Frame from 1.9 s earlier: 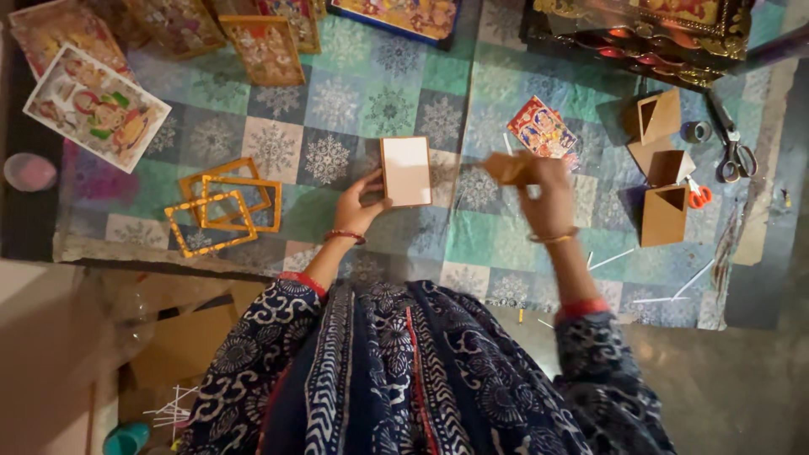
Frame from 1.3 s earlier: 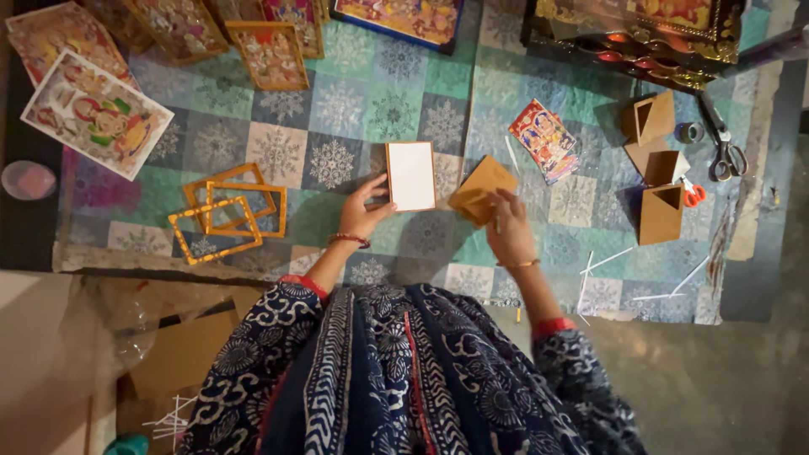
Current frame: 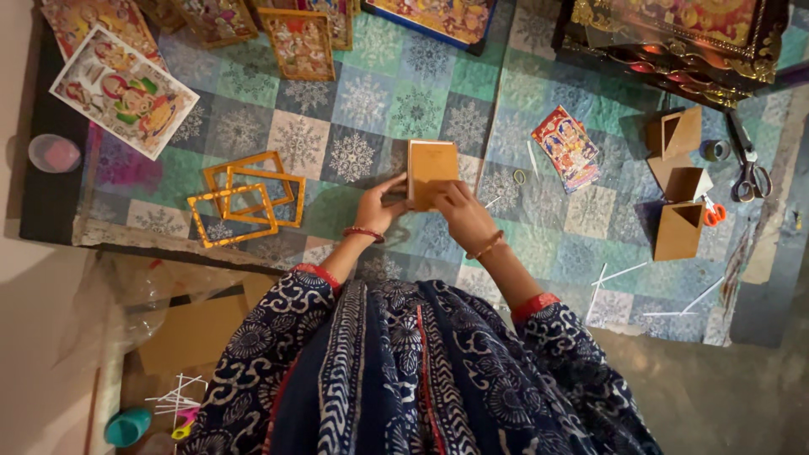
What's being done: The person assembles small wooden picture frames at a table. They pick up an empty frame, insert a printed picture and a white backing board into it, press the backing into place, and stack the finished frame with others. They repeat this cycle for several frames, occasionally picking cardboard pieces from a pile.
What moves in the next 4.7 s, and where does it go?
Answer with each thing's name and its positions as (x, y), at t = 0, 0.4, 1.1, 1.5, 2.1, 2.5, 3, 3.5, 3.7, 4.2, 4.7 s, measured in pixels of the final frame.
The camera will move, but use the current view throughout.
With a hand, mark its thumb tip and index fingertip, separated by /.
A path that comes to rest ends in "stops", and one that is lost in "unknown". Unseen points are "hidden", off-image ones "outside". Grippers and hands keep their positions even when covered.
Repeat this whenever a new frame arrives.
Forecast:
small wooden frame with white-backed picture: (412, 174) (429, 175) (434, 165) (437, 166) (438, 167) (432, 170) (426, 171) (426, 169) (426, 170) (432, 170) (432, 178)
right hand: (449, 212)/(435, 200) (446, 206)/(431, 194) (451, 197)/(436, 189) (463, 198)/(471, 167) (447, 193)/(452, 174) (445, 198)/(446, 184) (441, 198)/(442, 190) (433, 195)/(437, 186) (442, 197)/(437, 188) (457, 182)/(451, 177) (457, 173)/(454, 172)

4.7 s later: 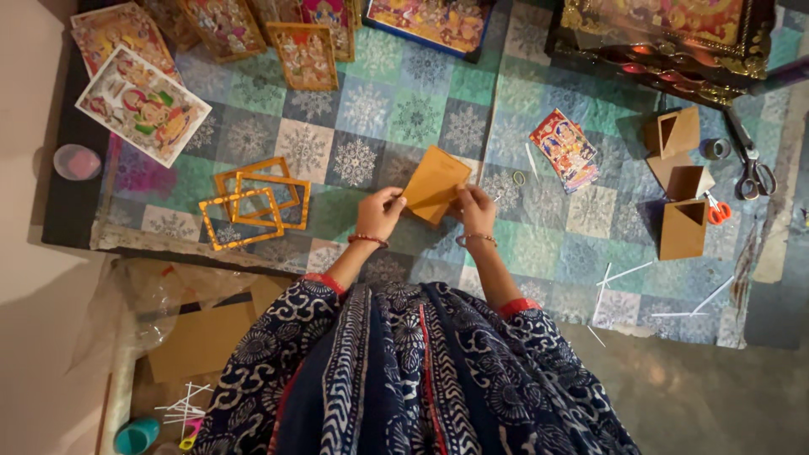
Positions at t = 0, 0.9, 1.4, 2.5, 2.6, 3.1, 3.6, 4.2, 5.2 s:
small wooden frame with white-backed picture: (435, 185) (426, 195) (425, 191) (237, 63) (238, 64) (191, 91) (201, 92) hidden (198, 96)
brown backing board with stand: (436, 185) (425, 201) (426, 196) (247, 71) (247, 72) (210, 100) (212, 92) hidden (208, 102)
small golden wooden frame: (241, 219) (241, 219) (241, 219) (241, 219) (241, 219) (241, 219) (241, 219) (241, 219) (252, 192)
left hand: (406, 196)/(403, 188) (412, 181)/(405, 179) (406, 174)/(401, 166) (239, 70)/(217, 58) (238, 71)/(221, 60) (191, 87)/(181, 78) (225, 81)/(209, 72) (234, 79)/(218, 62) (269, 215)/(249, 198)
right hand: (459, 179)/(457, 178) (450, 179)/(444, 180) (458, 179)/(455, 171) (462, 223)/(470, 201) (462, 223)/(470, 200) (462, 224)/(470, 199) (464, 223)/(471, 199) (463, 223)/(470, 200) (463, 227)/(468, 214)

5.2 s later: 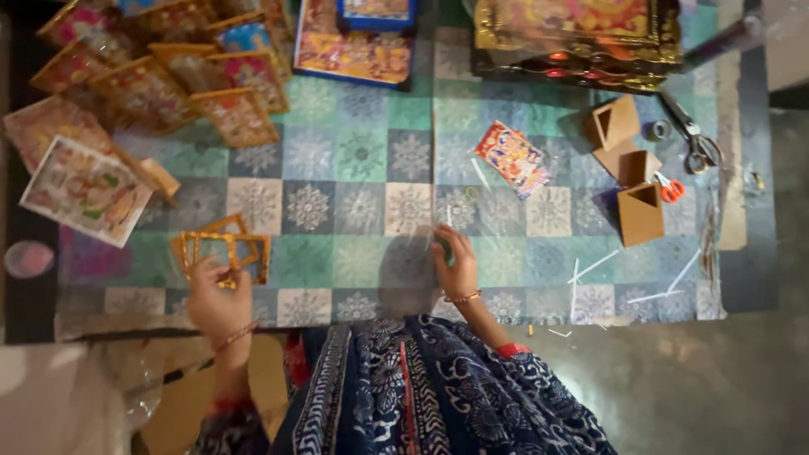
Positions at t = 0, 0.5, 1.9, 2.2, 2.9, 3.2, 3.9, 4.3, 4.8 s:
small golden wooden frame: (210, 257) (387, 219) (409, 222) (409, 222) (416, 226) (415, 226) (417, 221) (412, 217) (406, 214)
clear plastic sheet: hidden (549, 63) (466, 221) (418, 230) (419, 227) (418, 225) (419, 222) (415, 216) (409, 214)
left hand: (240, 269)/(217, 257) (343, 237)/(338, 224) (395, 256)/(391, 258) (383, 237)/(378, 221) (393, 247)/(393, 234) (398, 242)/(395, 235) (407, 242)/(403, 227) (400, 236)/(403, 226) (396, 236)/(394, 225)
right hand: (437, 244)/(439, 231) (529, 79)/(565, 48) (481, 226)/(479, 216) (436, 240)/(437, 232) (426, 233)/(438, 226) (423, 232)/(441, 224) (436, 227)/(447, 216) (432, 225)/(429, 218) (427, 231)/(425, 226)

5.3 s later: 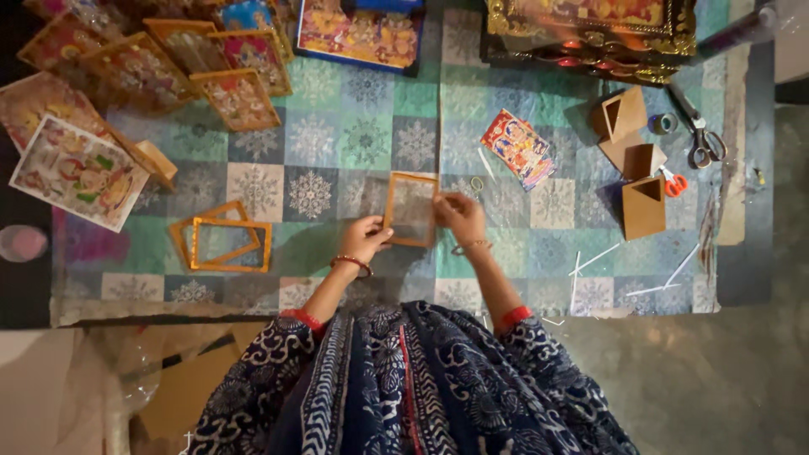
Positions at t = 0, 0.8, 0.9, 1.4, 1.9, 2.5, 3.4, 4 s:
small golden wooden frame: (411, 209) (401, 208) (401, 206) (406, 195) (403, 195) (395, 200) (392, 205) (402, 197)
small colourful deity picture card: (516, 145) (499, 144) (454, 178) (398, 209) (403, 195) (395, 200) (392, 205) (402, 197)
brown backing board with stand: (643, 209) (643, 209) (643, 209) (643, 209) (643, 209) (643, 209) (506, 187) (475, 209)
left hand: (394, 226)/(393, 217) (386, 230)/(381, 216) (386, 231)/(381, 213) (384, 228)/(389, 204) (388, 227)/(385, 201) (385, 228)/(375, 206) (378, 235)/(371, 214) (389, 225)/(381, 196)
right hand: (436, 190)/(438, 189) (507, 172)/(509, 158) (459, 206)/(455, 199) (396, 238)/(379, 227) (403, 224)/(386, 211) (438, 208)/(452, 170) (526, 214)/(531, 205) (465, 244)/(460, 225)

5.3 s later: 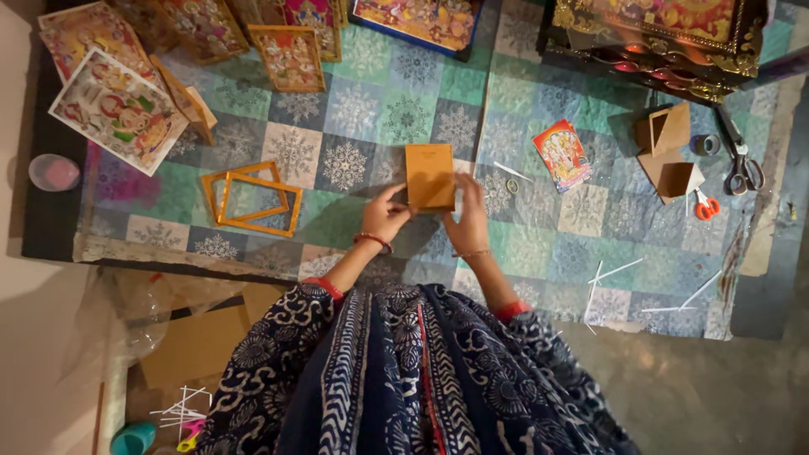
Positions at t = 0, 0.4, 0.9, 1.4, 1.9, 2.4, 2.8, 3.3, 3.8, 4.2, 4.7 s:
small golden wooden frame: (429, 181) (429, 181) (431, 181) (427, 180) (430, 186) (436, 195) (323, 132) (398, 153) (273, 99) (206, 37) (222, 64)
small colourful deity picture card: hidden hidden hidden hidden hidden hidden hidden (398, 153) (289, 87) (206, 37) (223, 64)
brown backing board with stand: (430, 177) (429, 179) (432, 179) (428, 178) (431, 185) (437, 196) (327, 145) hidden hidden hidden hidden
left hand: (417, 208)/(408, 180) (413, 206)/(406, 180) (420, 207)/(412, 191) (421, 207)/(410, 194) (417, 215)/(408, 193) (411, 207)/(405, 200) (322, 175)/(316, 172) (383, 192)/(372, 164) (247, 105)/(268, 92) (178, 31)/(178, 8) (201, 55)/(199, 29)
right hand: (447, 208)/(456, 179) (457, 202)/(449, 194) (452, 203)/(449, 198) (438, 204)/(441, 196) (461, 193)/(452, 186) (459, 187)/(456, 182) (452, 199)/(455, 187) (416, 160)/(423, 155) (395, 171)/(401, 134) (445, 225)/(451, 203) (449, 230)/(453, 211)

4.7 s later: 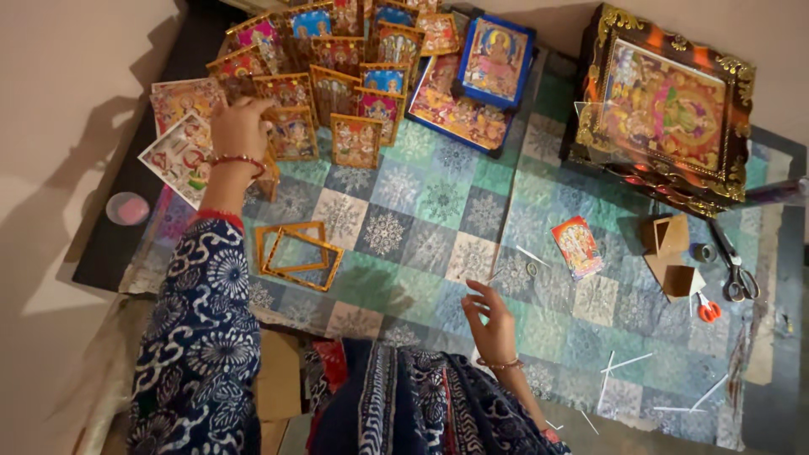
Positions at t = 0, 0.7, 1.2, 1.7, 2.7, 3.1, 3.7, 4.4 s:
small golden wooden frame: (302, 259) (295, 255) (331, 245) (433, 256) (432, 284) (448, 260) stops
clear plastic sheet: hidden hidden hidden hidden (612, 158) (455, 269) (450, 266) (448, 267)
left hand: (268, 123)/(272, 103) (341, 272)/(332, 240) (333, 263)/(339, 237) (395, 262)/(388, 236) (399, 287)/(399, 272) (421, 283)/(419, 262) (430, 286)/(429, 265) (429, 288)/(426, 267)
right hand: (466, 301)/(471, 283) (449, 305)/(452, 287) (454, 315)/(458, 299) (568, 204)/(590, 194) (632, 158)/(647, 148) (483, 278)/(482, 270) (467, 274)/(471, 270) (465, 277)/(471, 274)

